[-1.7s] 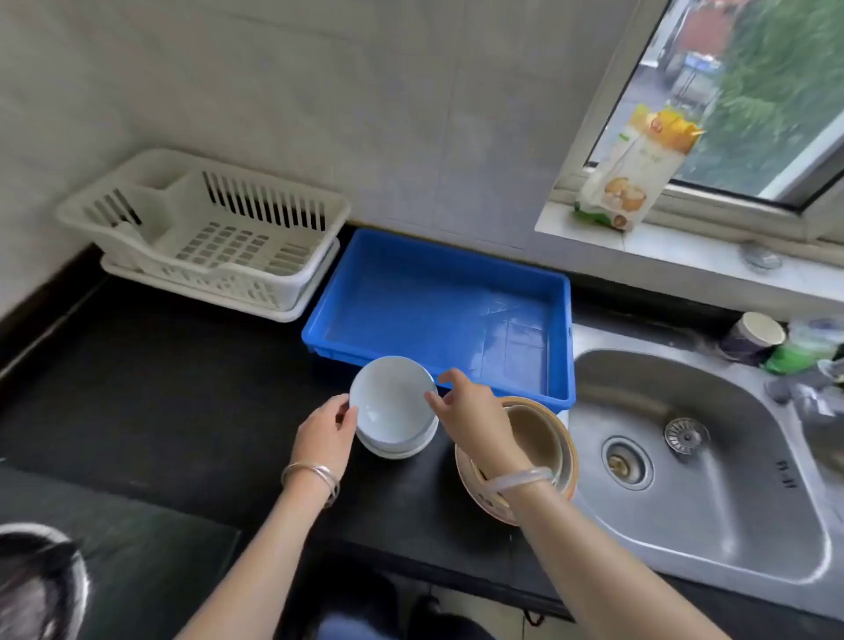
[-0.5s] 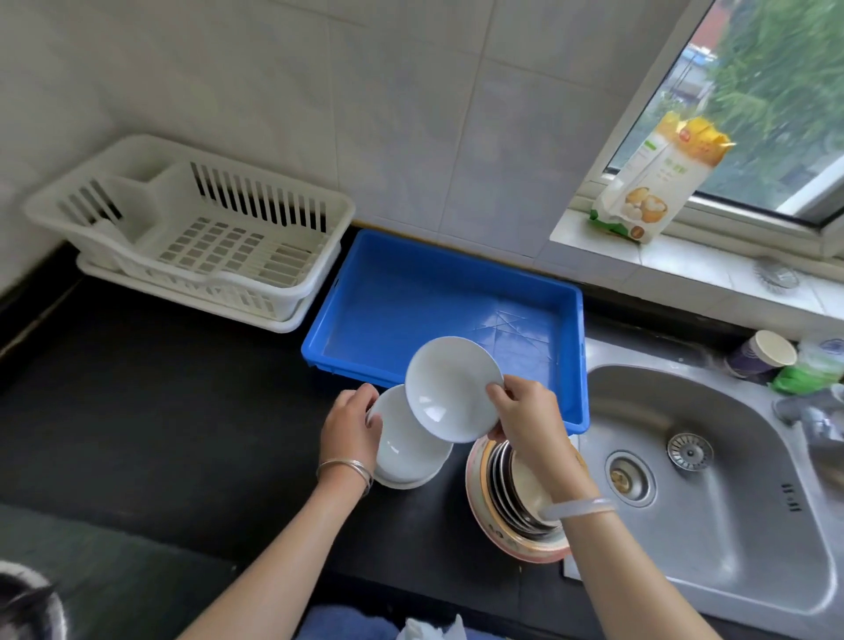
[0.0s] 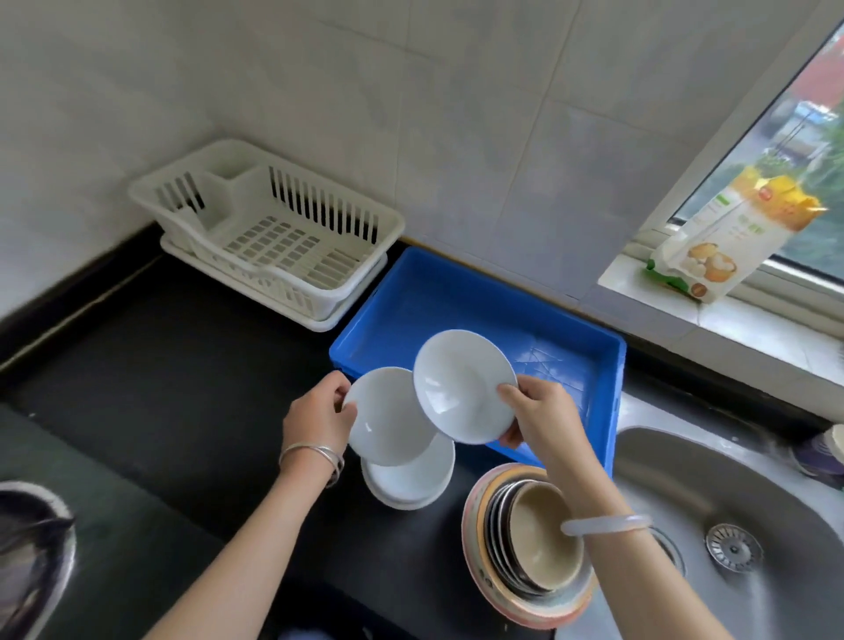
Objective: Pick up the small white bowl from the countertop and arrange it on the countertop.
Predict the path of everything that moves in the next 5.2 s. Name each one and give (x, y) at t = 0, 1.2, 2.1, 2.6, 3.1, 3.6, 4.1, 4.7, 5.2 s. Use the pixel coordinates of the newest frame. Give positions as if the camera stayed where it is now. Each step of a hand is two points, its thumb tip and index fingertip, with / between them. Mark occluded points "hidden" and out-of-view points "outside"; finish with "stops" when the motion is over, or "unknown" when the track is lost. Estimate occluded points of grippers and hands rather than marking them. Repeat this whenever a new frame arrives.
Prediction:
small white bowl: (464, 385) (175, 295) (158, 292) (131, 277) stops
small white bowl: (389, 416) (100, 339) (85, 339) (65, 326) stops
small white bowl: (409, 472) (409, 472) (409, 472) (409, 472) (409, 472) (409, 472) (409, 472) (411, 456) (452, 433)
small white bowl: hidden hidden hidden hidden hidden hidden hidden (397, 503) (401, 461)
left hand: (348, 399)/(353, 403) (75, 366)/(57, 357) (77, 361)/(65, 362) (65, 348)/(55, 351) (61, 353)/(49, 355) (160, 352)/(160, 338) (371, 423)/(376, 407) (373, 438)/(376, 421) (375, 440)/(377, 424)
right hand: (505, 389)/(492, 405) (205, 303)/(205, 304) (178, 304)/(199, 283) (151, 291)/(170, 270) (151, 281)/(169, 271) (199, 279)/(186, 285) (427, 400)/(423, 393) (453, 435)/(456, 433) (490, 424)/(489, 413)

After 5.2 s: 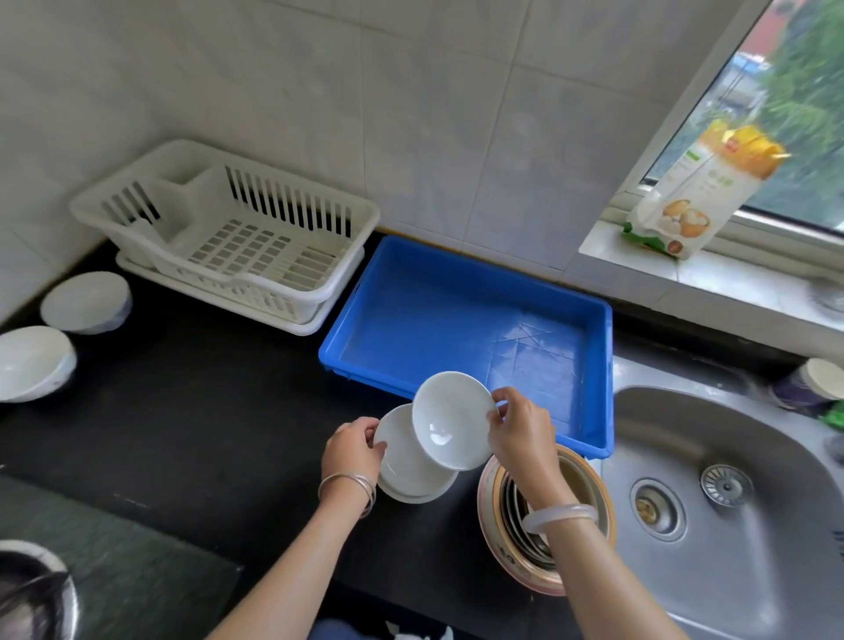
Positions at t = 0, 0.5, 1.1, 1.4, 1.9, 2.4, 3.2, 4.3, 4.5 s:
small white bowl: (455, 420) (453, 402) (280, 359) (223, 358) (190, 347) (188, 344) (152, 329) (145, 329) (145, 329)
small white bowl: (409, 455) (398, 423) (185, 417) (119, 417) (87, 398) stops
left hand: (380, 438)/(379, 422) (363, 412)/(369, 401) (146, 448)/(141, 430) (92, 454)/(83, 443) (73, 437)/(57, 432) (81, 434)/(66, 439) (81, 428)/(67, 429) (366, 453)/(364, 435) (380, 465)/(370, 436)
right hand: (494, 407)/(491, 396) (490, 386)/(485, 375) (306, 343)/(296, 339) (246, 346)/(244, 339) (216, 339)/(213, 332) (193, 354)/(214, 341) (163, 338)/(185, 328) (450, 430)/(454, 421) (441, 439)/(455, 427)

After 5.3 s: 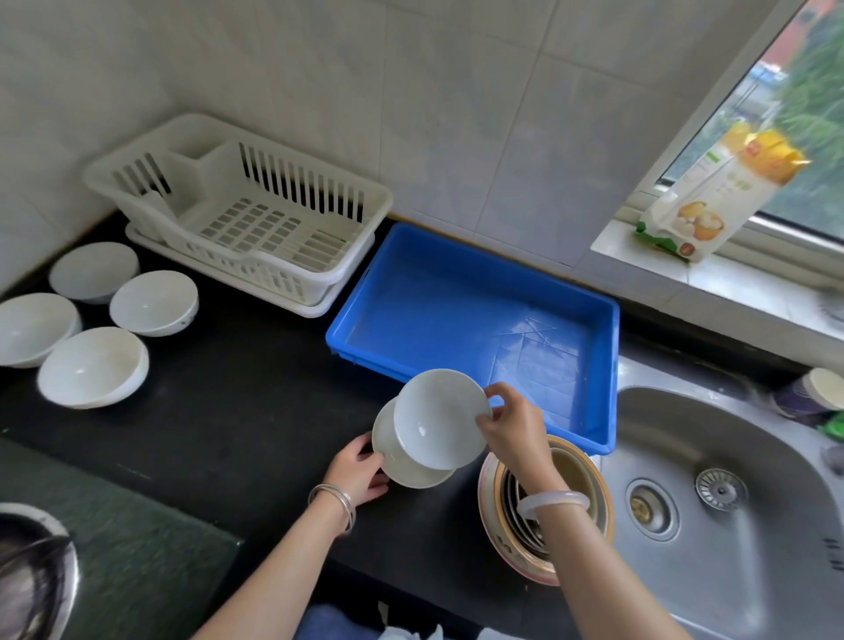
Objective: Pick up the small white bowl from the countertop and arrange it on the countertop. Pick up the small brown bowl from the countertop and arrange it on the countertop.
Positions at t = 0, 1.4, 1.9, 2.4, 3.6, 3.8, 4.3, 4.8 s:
small white bowl: (442, 418) (263, 350) (257, 348) (232, 332) (225, 331) stops
white bowl with dark motif: (407, 451) (178, 415) (176, 411) (175, 407) (164, 404) stops
small brown bowl: (567, 482) (567, 482) (567, 482) (567, 482) (567, 482) (567, 482) (565, 499) (603, 491)
left hand: (385, 456)/(380, 433) (146, 451)/(136, 438) (151, 447)/(136, 441) (149, 442)/(134, 437) (485, 460)/(483, 445) (537, 474)/(534, 453) (524, 478)/(532, 455) (535, 475)/(535, 473)
right hand: (486, 416)/(479, 400) (288, 354)/(293, 335) (280, 352)/(292, 338) (260, 342)/(269, 329) (558, 439)/(547, 432) (583, 479)/(584, 469) (593, 477)/(593, 477) (627, 472)/(635, 470)

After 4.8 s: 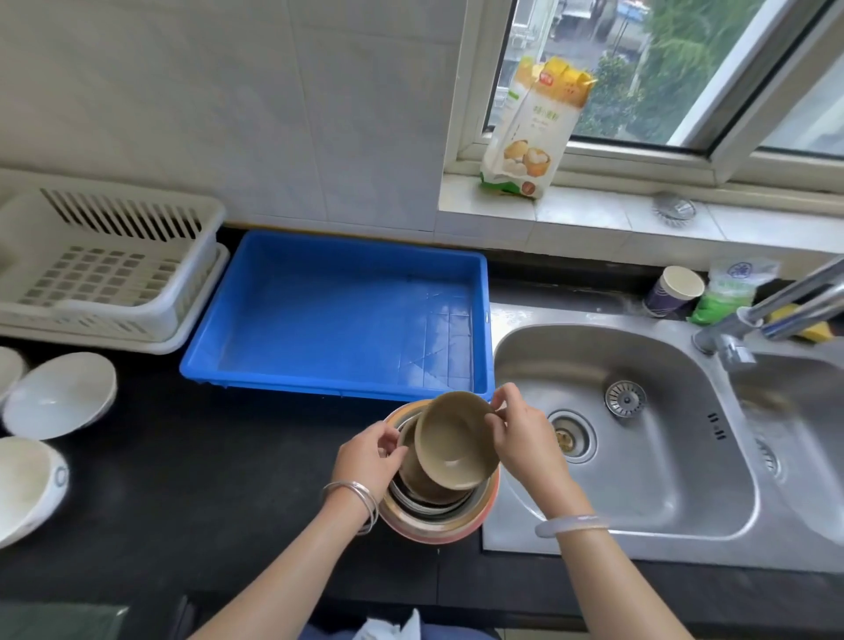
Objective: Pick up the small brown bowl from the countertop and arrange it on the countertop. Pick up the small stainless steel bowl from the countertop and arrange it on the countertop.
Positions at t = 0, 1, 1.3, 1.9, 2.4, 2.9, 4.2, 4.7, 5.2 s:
small brown bowl: (458, 439) (317, 397) (207, 410) (151, 424) (138, 425) stops
small brown bowl: (421, 471) (253, 446) (157, 497) (108, 518) (111, 516) (93, 518) stops
small stainless steel bowl: hidden (397, 458) (397, 458) (397, 458) (397, 458) (397, 458) (453, 440) (472, 438) (482, 443)
left hand: (406, 444)/(405, 441) (200, 460)/(194, 470) (103, 530)/(93, 535) (58, 562)/(49, 566) (58, 556)/(52, 552) (96, 525)/(83, 507) (402, 461)/(387, 437) (387, 451)/(389, 410) (394, 455)/(393, 432)
right hand: (492, 414)/(496, 410) (354, 381)/(345, 372) (246, 394)/(235, 392) (185, 416)/(188, 400) (173, 412)/(183, 398) (238, 395)/(226, 405) (493, 426)/(494, 428) (511, 429)/(513, 433) (519, 435)/(523, 439)

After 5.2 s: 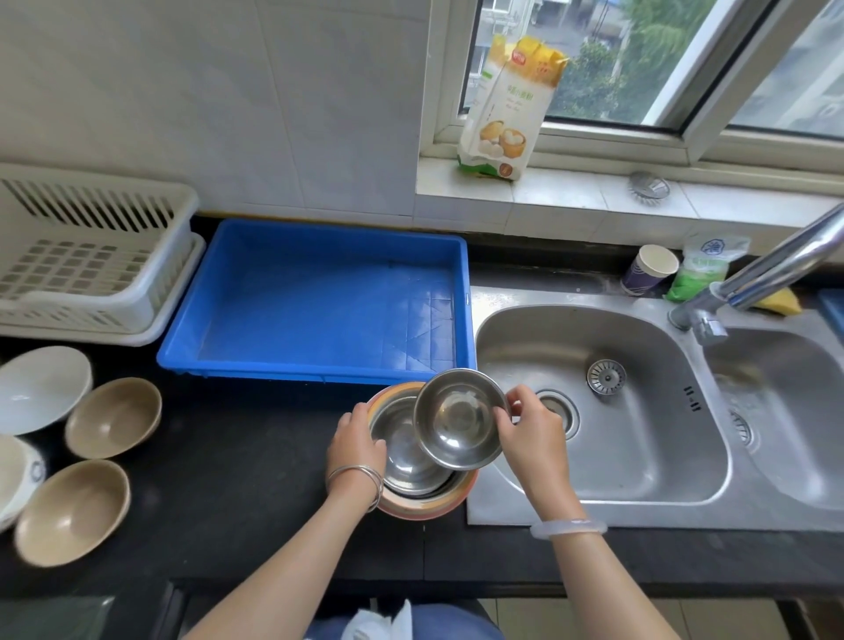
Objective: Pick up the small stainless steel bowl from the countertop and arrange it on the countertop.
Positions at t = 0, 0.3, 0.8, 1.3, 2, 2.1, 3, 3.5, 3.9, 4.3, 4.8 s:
small stainless steel bowl: (462, 418) (466, 412) (447, 388) (275, 404) (210, 420) (211, 418) (201, 420) stops
small stainless steel bowl: (407, 449) (403, 435) (370, 409) (214, 482) (169, 519) stops
small stainless steel bowl: hidden hidden (408, 441) (408, 441) (408, 441) (408, 441) (408, 441) (408, 441) (408, 441) (421, 441) (426, 432)
left hand: (378, 436)/(376, 413) (367, 416)/(369, 406) (332, 393)/(339, 408) (171, 505)/(181, 515) (128, 552)/(139, 553) (127, 552)/(138, 551) (102, 546)/(103, 525) (328, 430)/(324, 416) (379, 434)/(370, 422) (375, 433)/(372, 418) (376, 432)/(374, 417)
right hand: (499, 411)/(502, 414) (503, 404)/(506, 408) (483, 382)/(480, 376) (323, 388)/(314, 386) (250, 412)/(246, 406) (250, 412)/(249, 405) (255, 400)/(255, 395) (443, 402)/(452, 391) (437, 440)/(461, 407) (463, 419)/(464, 399) (471, 409)/(472, 407)

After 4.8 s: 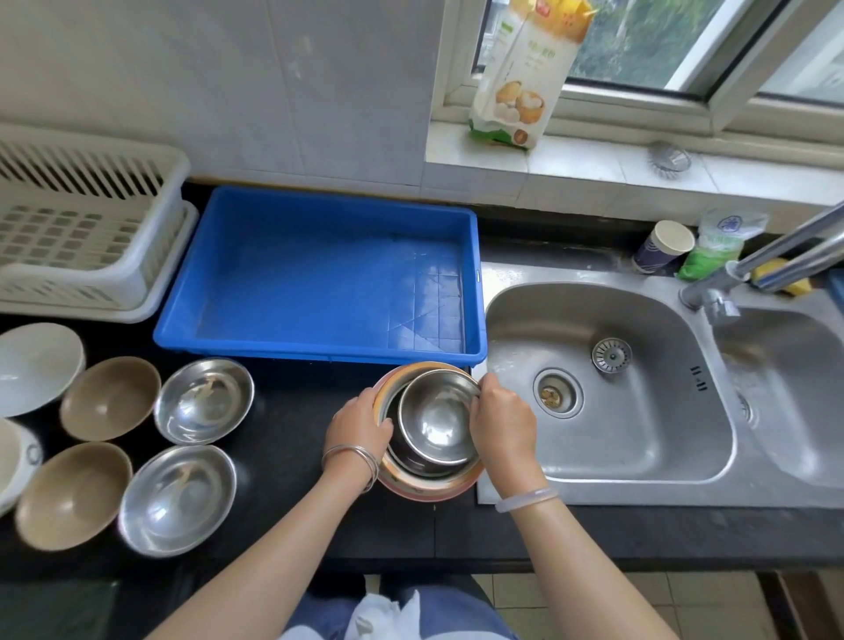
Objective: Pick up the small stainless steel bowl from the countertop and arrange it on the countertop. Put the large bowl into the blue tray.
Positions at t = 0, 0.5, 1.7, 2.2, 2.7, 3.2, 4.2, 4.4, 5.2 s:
small stainless steel bowl: (440, 416) (457, 395) (387, 353) (294, 395) (289, 406) (290, 402) stops
stainless steel bowl: (411, 455) (411, 455) (334, 435) (281, 502) (281, 508) (282, 504) (270, 509) stops
left hand: (387, 414)/(384, 398) (393, 416)/(382, 396) (279, 408)/(283, 413) (238, 491)/(240, 496) (242, 481)/(247, 480) (233, 489)/(246, 457) (301, 435)/(309, 416) (372, 424)/(372, 421) (363, 413)/(364, 420)
right hand: (485, 392)/(485, 389) (500, 372)/(502, 379) (429, 329)/(422, 326) (340, 370)/(331, 365) (350, 379)/(341, 387) (332, 382)/(331, 378) (437, 368)/(434, 344) (475, 397)/(474, 389) (487, 428)/(486, 436)

